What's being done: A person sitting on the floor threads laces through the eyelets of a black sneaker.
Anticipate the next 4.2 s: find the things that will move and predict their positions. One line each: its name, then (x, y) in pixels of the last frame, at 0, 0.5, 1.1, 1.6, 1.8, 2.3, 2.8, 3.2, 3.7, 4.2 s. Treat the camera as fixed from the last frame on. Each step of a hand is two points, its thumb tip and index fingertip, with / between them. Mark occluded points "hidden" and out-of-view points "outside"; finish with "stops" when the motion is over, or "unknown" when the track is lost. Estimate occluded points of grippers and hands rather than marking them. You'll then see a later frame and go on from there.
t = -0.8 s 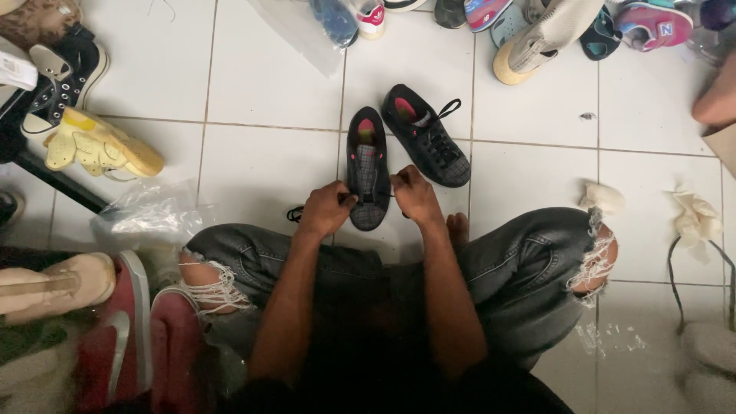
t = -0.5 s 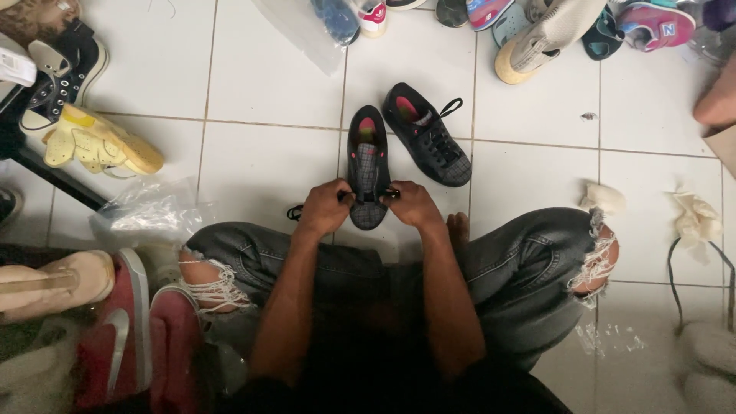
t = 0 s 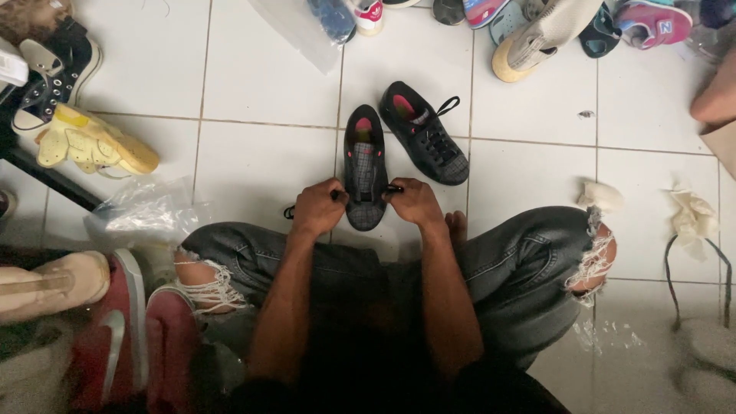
black shoelace: (363, 197) (363, 198) (359, 200) (349, 192) (337, 192) (334, 195) (346, 189) (327, 194) (340, 203) (355, 205)
left hand: (343, 195)/(344, 198) (350, 188)/(350, 180) (367, 192)/(370, 191) (341, 169)/(346, 164) (320, 163)/(326, 160) (295, 168)/(288, 149) (360, 177)/(359, 176) (269, 152)/(286, 148) (322, 162)/(339, 160) (360, 182)/(368, 199)
right hand: (385, 195)/(387, 198) (383, 190)/(386, 199) (362, 183)/(368, 192) (359, 191)/(358, 183) (368, 194)/(369, 191) (361, 192)/(361, 187) (358, 193)/(358, 191) (371, 210)/(370, 208) (363, 195)/(364, 182) (365, 180)/(353, 185)

